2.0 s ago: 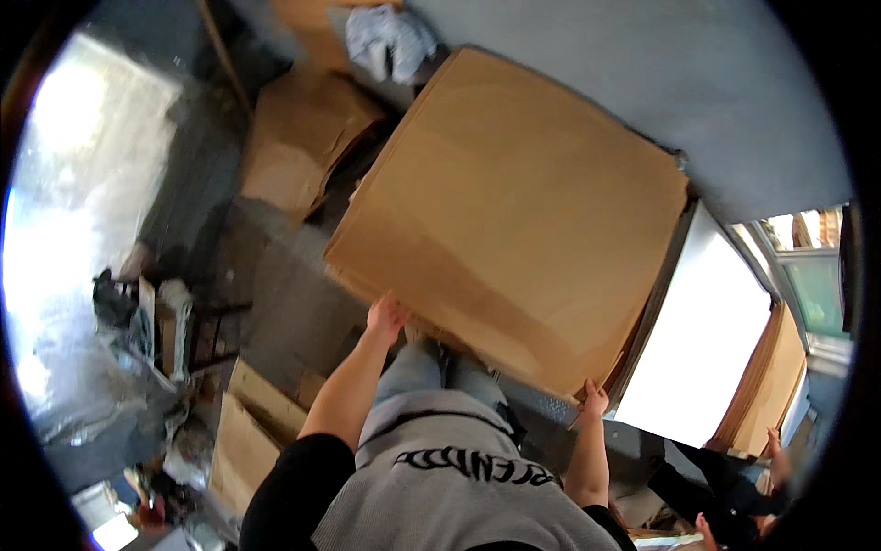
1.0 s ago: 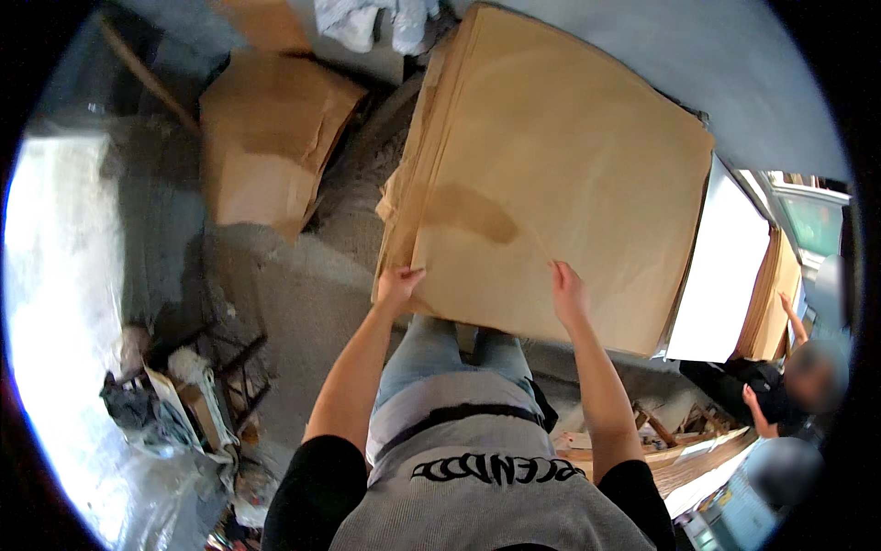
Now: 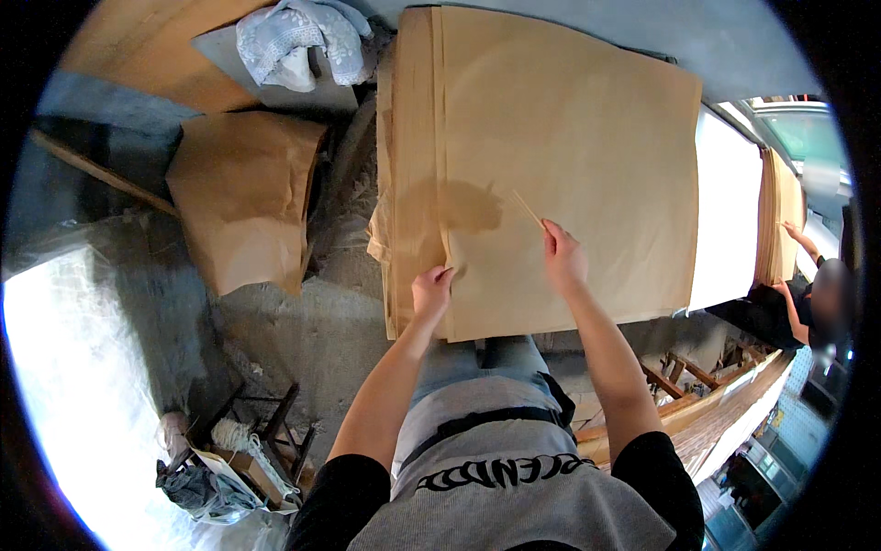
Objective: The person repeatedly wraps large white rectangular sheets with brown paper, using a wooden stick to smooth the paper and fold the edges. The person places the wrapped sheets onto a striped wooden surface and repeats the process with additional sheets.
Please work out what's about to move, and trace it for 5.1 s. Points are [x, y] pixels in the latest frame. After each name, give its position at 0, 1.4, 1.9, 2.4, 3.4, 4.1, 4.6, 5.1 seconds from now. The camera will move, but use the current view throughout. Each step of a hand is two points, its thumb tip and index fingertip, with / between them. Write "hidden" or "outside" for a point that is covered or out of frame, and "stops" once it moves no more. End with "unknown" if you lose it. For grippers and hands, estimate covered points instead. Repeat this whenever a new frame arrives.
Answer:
bunch of large brown paper sheets: [564, 179] [553, 188] [561, 190] [564, 187] [561, 195] [556, 188] [553, 195] [553, 236]
thin wooden stick: [545, 230] [599, 327] [598, 329] [600, 309] [525, 280] [517, 280] [535, 275] [562, 300]
left hand: [452, 270]/[447, 275] [428, 259]/[421, 256] [420, 228]/[405, 218] [429, 272]/[420, 279] [429, 267]/[418, 251] [419, 255]/[413, 258] [423, 255]/[416, 257] [431, 294]/[418, 278]
right hand: [548, 233]/[547, 222] [593, 309]/[591, 317] [590, 315]/[589, 321] [599, 307]/[597, 306] [526, 284]/[528, 279] [520, 285]/[520, 281] [540, 286]/[540, 284] [558, 307]/[563, 306]

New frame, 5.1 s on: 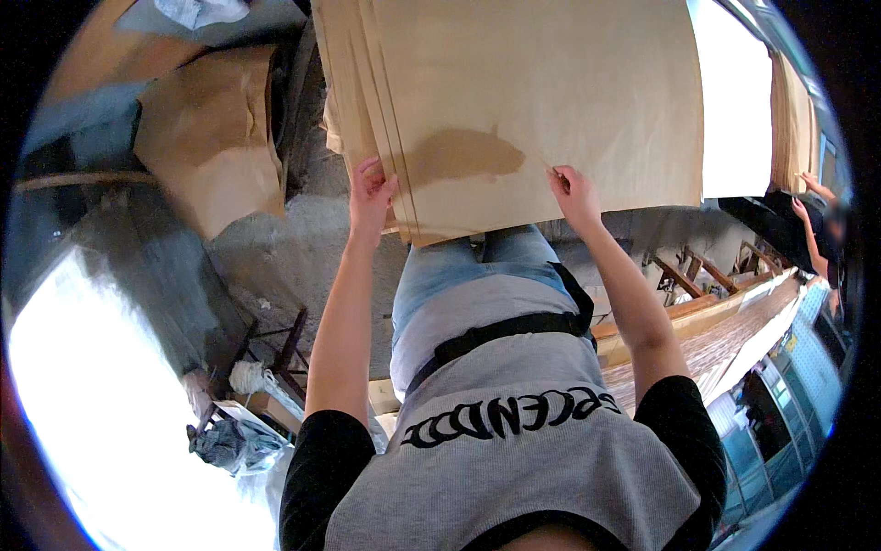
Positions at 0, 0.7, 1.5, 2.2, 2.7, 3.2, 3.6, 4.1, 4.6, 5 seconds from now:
bunch of large brown paper sheets: [530, 96] [528, 85] [533, 47] [530, 60] [532, 73] [535, 70] [529, 98] [532, 102] [535, 90] [557, 74]
thin wooden stick: [552, 171] [525, 191] [615, 204] [625, 219] [565, 200] [521, 187] [546, 208] [554, 216] [539, 220] [615, 219]
left hand: [395, 176]/[380, 162] [386, 184]/[382, 182] [399, 173]/[395, 178] [378, 175]/[368, 172] [402, 171]/[384, 159] [399, 160]/[391, 162] [393, 157]/[385, 160] [388, 160]/[380, 161] [461, 235]/[459, 214] [443, 191]/[450, 194]
right hand: [549, 178]/[555, 177] [526, 216]/[531, 188] [610, 194]/[603, 197] [614, 205]/[608, 211] [555, 197]/[552, 205] [522, 197]/[526, 200] [529, 207]/[505, 191] [540, 216]/[512, 200] [539, 235]/[535, 234] [621, 197]/[612, 208]

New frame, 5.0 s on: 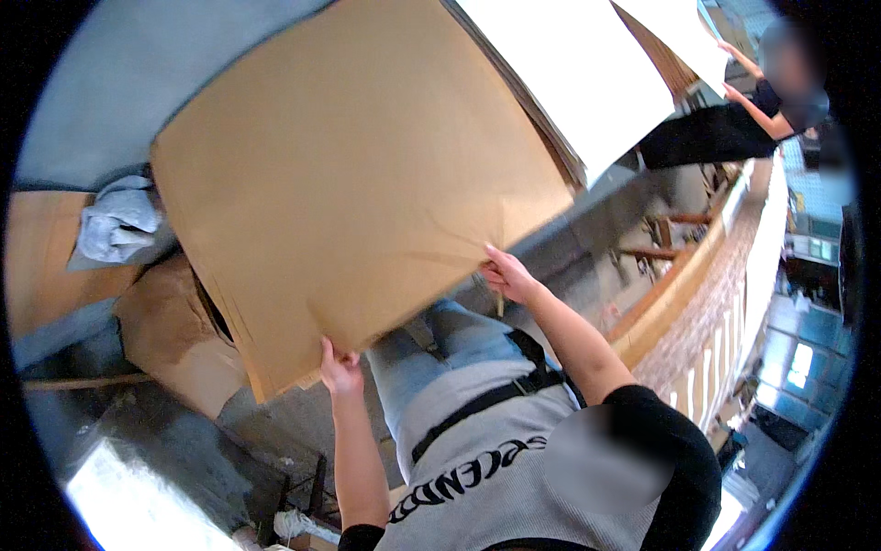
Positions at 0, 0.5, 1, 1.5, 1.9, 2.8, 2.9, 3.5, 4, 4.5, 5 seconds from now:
bunch of large brown paper sheets: [358, 186] [330, 181] [346, 201] [356, 211] [361, 218] [328, 213] [325, 200] [365, 172] [369, 180] [375, 173] [353, 170]
large white sheet: [578, 69] [578, 69] [578, 69] [578, 69] [578, 69] [578, 69] [578, 69] [578, 69] [578, 69] [578, 67] [569, 37]
thin wooden stick: [496, 273] [507, 261] [519, 229] [517, 239] [516, 258] [509, 280] [503, 282] [561, 226] [595, 191] [604, 169] [633, 108]
left hand: [323, 339]/[333, 337] [331, 364]/[336, 364] [319, 340]/[331, 342] [322, 334]/[332, 334] [327, 337]/[336, 338] [362, 329]/[373, 328] [363, 329]/[374, 328] [357, 326]/[369, 328] [330, 344]/[341, 349] [335, 349]/[343, 353] [367, 328]/[374, 331]
right hand: [488, 249]/[487, 265] [494, 259]/[495, 261] [500, 224]/[504, 237] [501, 235]/[500, 246] [499, 239]/[501, 249] [489, 276]/[494, 284] [488, 269]/[492, 278] [500, 247]/[501, 257] [584, 194]/[585, 196] [594, 172]/[594, 172] [618, 115]/[613, 116]

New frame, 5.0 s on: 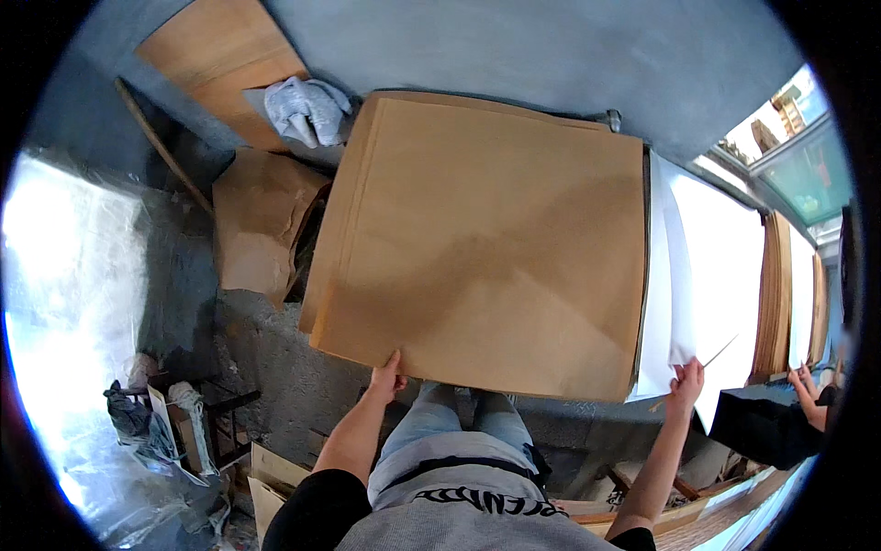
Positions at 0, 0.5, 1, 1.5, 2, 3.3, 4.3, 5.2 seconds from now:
bunch of large brown paper sheets: [489, 248] [367, 244] [453, 377] [469, 380] [473, 373] [345, 273] [344, 220] [368, 222]
large white sheet: [705, 275] [504, 276] [473, 248] [497, 268] [490, 259] [491, 287] [511, 277] [535, 286]
thin wooden stick: [706, 364] [384, 315] [443, 347] [574, 398] [591, 371] [603, 401] [571, 414] [579, 407]
left hand: [397, 352]/[398, 358] [411, 355]/[417, 363] [408, 358]/[412, 366] [389, 355]/[393, 365] [394, 356]/[397, 366] [359, 348]/[365, 355] [336, 343]/[336, 349] [338, 345]/[346, 352]
right hand: [691, 361]/[687, 360] [385, 324]/[392, 320] [437, 358]/[437, 361] [581, 375]/[575, 378] [588, 356]/[586, 362] [607, 402]/[602, 406] [570, 397]/[565, 404] [574, 397]/[564, 405]

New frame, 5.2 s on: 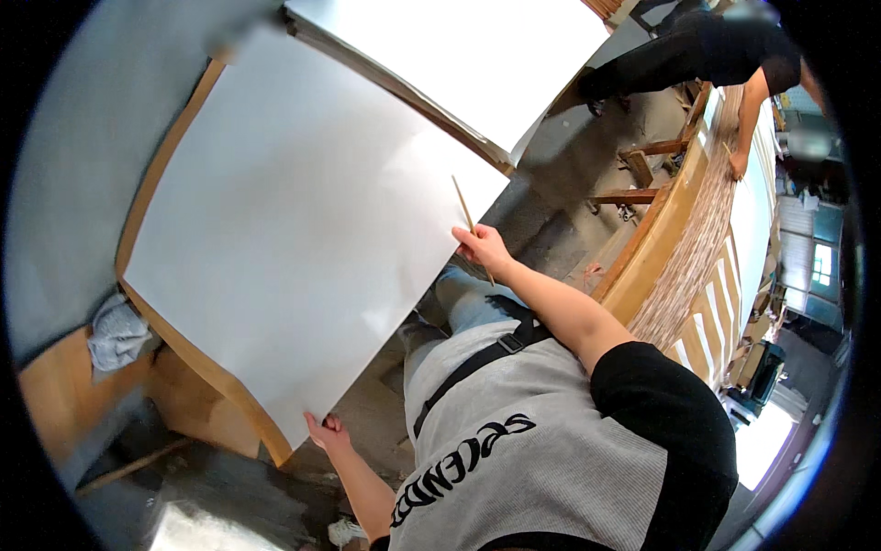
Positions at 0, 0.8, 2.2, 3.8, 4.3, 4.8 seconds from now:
bunch of large brown paper sheets: [193, 358] [637, 238] [819, 269] hidden [844, 247] [839, 256]
large white sheet: [303, 227] [714, 225] [828, 204] hidden hidden hidden
thin wooden stick: [472, 230] [689, 246] [776, 290] hidden hidden hidden
right hand: [457, 231]/[461, 244] [683, 238]/[667, 230] [776, 286]/[765, 284] unknown

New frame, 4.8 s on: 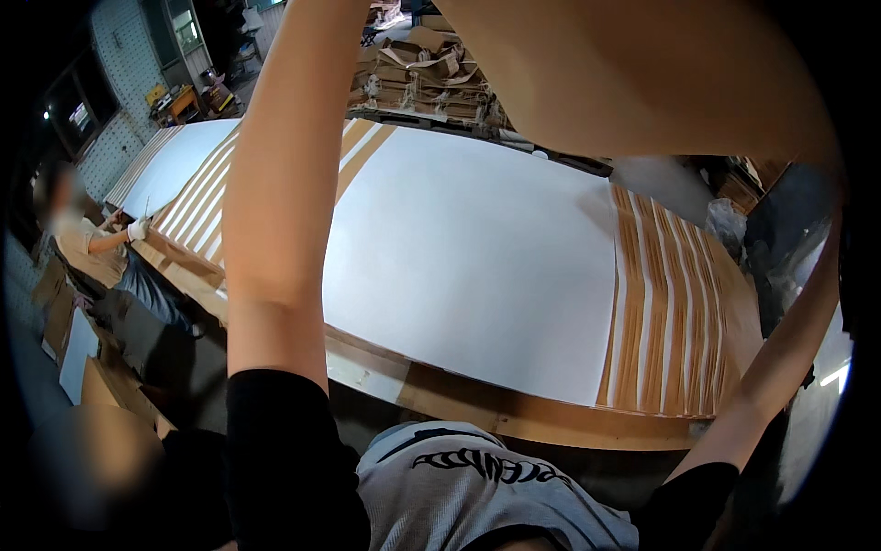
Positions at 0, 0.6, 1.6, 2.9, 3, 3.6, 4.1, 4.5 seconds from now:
bunch of large brown paper sheets: [647, 76] [367, 200] [369, 221] [364, 235] [366, 236] [357, 225] [356, 223] [364, 213]
large white sheet: hidden [485, 242] [481, 255] [468, 275] [471, 278] [481, 293] [483, 299] [511, 284]

